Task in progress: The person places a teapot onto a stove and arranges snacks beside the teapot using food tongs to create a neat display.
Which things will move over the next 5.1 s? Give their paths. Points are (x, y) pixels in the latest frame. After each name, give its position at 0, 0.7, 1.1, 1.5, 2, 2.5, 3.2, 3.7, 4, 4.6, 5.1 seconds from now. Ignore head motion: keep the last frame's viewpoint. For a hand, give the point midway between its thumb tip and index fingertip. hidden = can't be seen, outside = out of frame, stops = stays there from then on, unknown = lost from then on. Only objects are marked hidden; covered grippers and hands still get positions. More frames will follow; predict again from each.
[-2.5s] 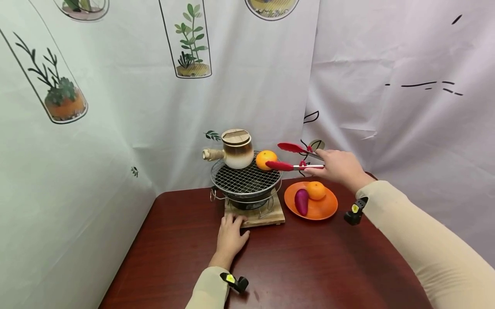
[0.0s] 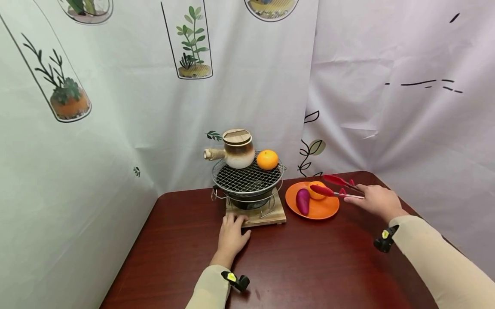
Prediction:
red-tipped metal food tongs: (341, 189) (339, 194) (339, 195) (340, 192) (343, 184) (342, 180) (335, 176) (327, 174) (323, 173) (311, 173) (301, 175)
orange mandarin: (317, 191) (317, 189) (317, 189) (318, 186) (320, 177) (320, 173) (311, 169) (303, 168) (298, 167) (284, 168) (274, 170)
right hand: (351, 194) (349, 199) (348, 201) (348, 198) (351, 190) (353, 184) (349, 180) (342, 177) (337, 177) (325, 176) (314, 177)

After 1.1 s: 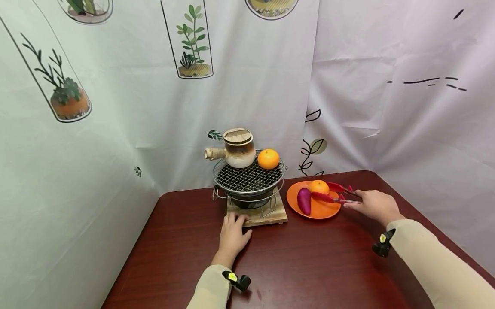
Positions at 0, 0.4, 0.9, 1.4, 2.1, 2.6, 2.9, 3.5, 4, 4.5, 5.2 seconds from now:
red-tipped metal food tongs: (340, 195) (342, 192) (344, 183) (344, 179) (337, 175) (329, 173) (325, 172) (312, 173) (302, 174) (292, 174) (290, 176)
orange mandarin: (319, 189) (319, 186) (321, 177) (321, 172) (312, 169) (304, 167) (299, 167) (285, 167) (275, 169) (267, 171) (264, 173)
right hand: (349, 200) (350, 198) (353, 189) (355, 183) (351, 179) (343, 176) (339, 177) (326, 176) (315, 177) (305, 179) (302, 179)

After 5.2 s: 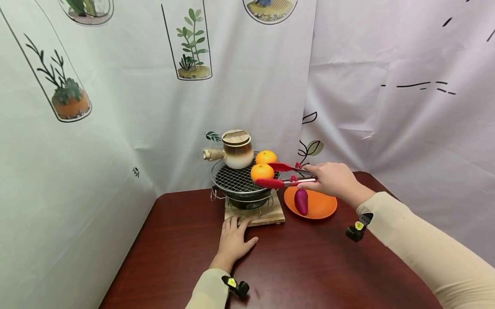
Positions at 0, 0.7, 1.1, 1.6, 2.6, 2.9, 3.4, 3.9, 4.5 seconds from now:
red-tipped metal food tongs: (288, 176) (286, 176) (288, 175) (307, 170) (325, 189) (325, 200) (324, 204) (325, 205) (326, 199)
right hand: (299, 179) (298, 178) (301, 178) (320, 174) (337, 194) (335, 204) (335, 209) (336, 210) (337, 204)

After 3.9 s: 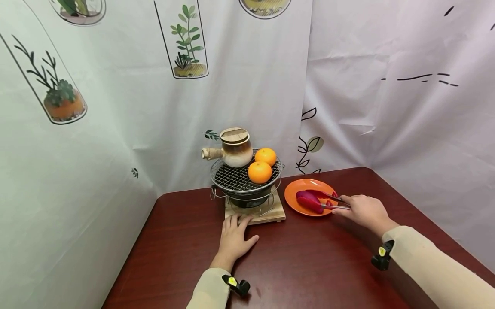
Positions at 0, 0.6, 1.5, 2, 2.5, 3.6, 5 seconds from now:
red-tipped metal food tongs: (326, 202) (326, 196) (328, 172) (324, 162) (313, 157) (276, 157) (249, 168)
purple sweet potato: (309, 199) (308, 194) (307, 169) (302, 157) (290, 153) (255, 155) (230, 169)
right hand: (337, 207) (338, 201) (340, 177) (337, 166) (326, 162) (289, 160) (256, 170)

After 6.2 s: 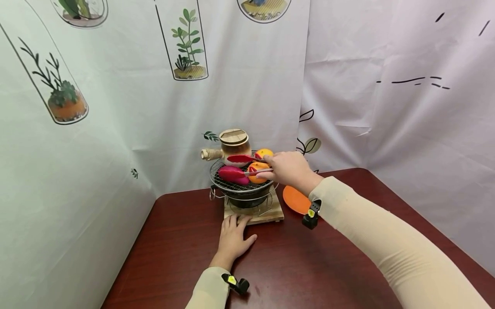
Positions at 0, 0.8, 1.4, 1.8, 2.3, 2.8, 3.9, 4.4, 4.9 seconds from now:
red-tipped metal food tongs: (250, 168) (286, 151) (314, 153) (327, 157) (337, 163) (344, 170) (354, 185) (355, 190) (357, 196)
right hand: (259, 170) (296, 155) (327, 161) (338, 161) (348, 170) (355, 180) (367, 201) (365, 206) (366, 212)

